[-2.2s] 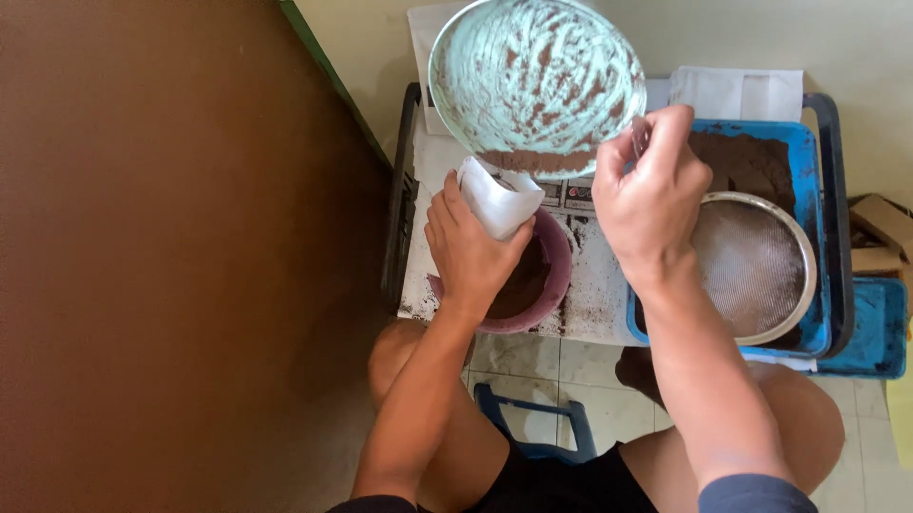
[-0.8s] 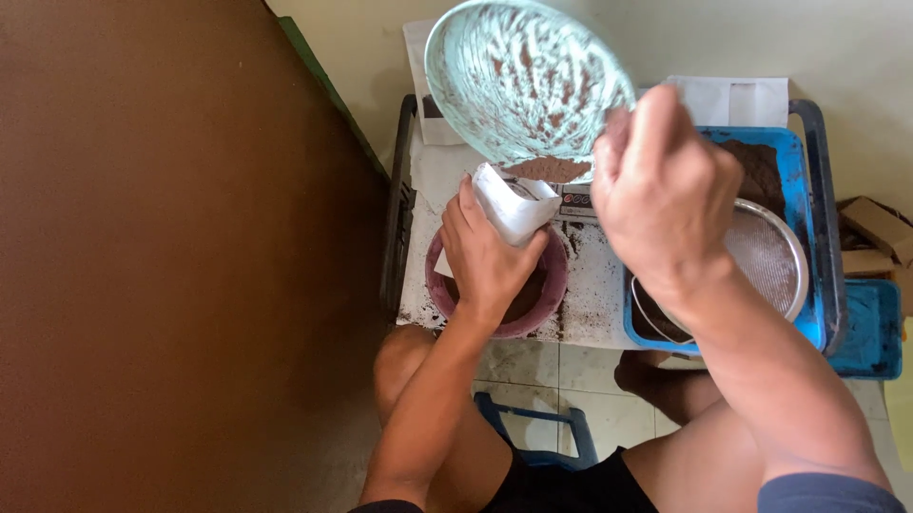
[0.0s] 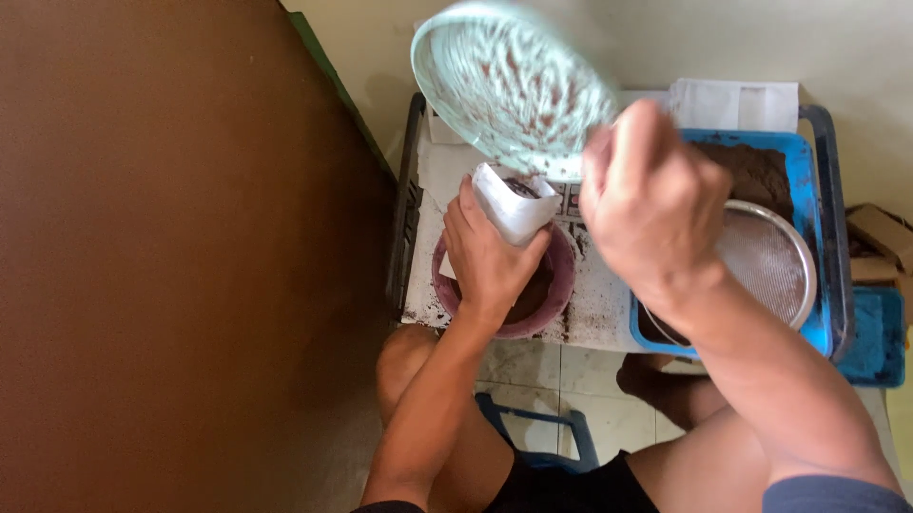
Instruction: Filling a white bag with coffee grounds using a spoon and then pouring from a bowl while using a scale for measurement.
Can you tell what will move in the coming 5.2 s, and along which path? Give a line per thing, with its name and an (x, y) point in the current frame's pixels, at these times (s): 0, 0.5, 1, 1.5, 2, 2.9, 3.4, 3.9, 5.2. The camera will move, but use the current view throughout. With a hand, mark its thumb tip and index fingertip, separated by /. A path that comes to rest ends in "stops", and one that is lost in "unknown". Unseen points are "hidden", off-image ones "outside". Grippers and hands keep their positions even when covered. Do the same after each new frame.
mint green plate: (516, 88) (630, 48) (582, 129) stops
white pouch with window: (514, 208) (506, 207) (491, 220) (458, 214) (511, 199) (648, 203) (631, 203) (608, 233) (646, 215)
metal spoon: hidden (693, 223) (622, 231) (635, 202) (698, 203) hidden hidden hidden hidden
left hand: (545, 231)/(467, 179) (545, 223)/(465, 173) (553, 234)/(472, 186) (517, 219)/(427, 179) (566, 217)/(482, 154) (620, 156)/(616, 163) (621, 187)/(617, 181) (613, 218)/(605, 218) (563, 214)/(591, 182)
right hand: (620, 121)/(620, 147) (739, 90)/(757, 86) (619, 158)/(619, 171) (654, 124)/(637, 132) (644, 185)/(643, 186) (724, 181)/(741, 186) (689, 188)/(694, 192) (654, 214)/(656, 218) (711, 186)/(726, 190)

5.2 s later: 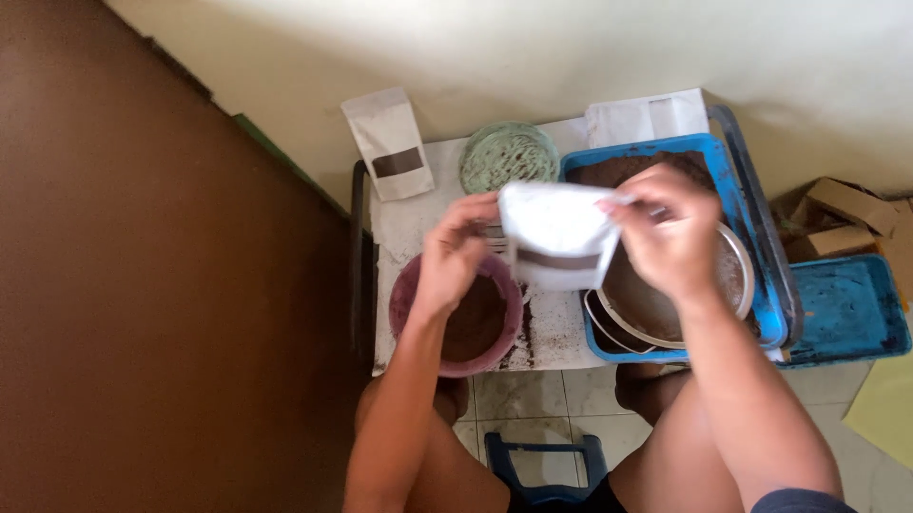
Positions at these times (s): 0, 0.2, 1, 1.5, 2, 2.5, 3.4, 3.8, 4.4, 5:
white pouch with window: (558, 234) (574, 188) (418, 165) (395, 174) stops
metal spoon: hidden hidden (545, 183) (656, 170) (718, 186) (591, 244) (513, 278) (517, 296) (517, 296) hidden
left hand: (484, 246)/(499, 213) (483, 234)/(469, 240) (384, 152)/(383, 143) (371, 155)/(330, 141) (428, 195)/(437, 198) (444, 232)/(434, 209) (425, 236)/(428, 263) (433, 235)/(431, 276) (447, 257)/(416, 226) (378, 275)/(456, 224)
right hand: (597, 199)/(612, 200) (598, 168)/(616, 174) (539, 123)/(539, 117) (753, 124)/(702, 130) (808, 144)/(744, 171) (632, 209)/(613, 226) (537, 275)/(529, 273) (620, 237)/(611, 236) (548, 292)/(553, 243) (529, 339)/(574, 236)

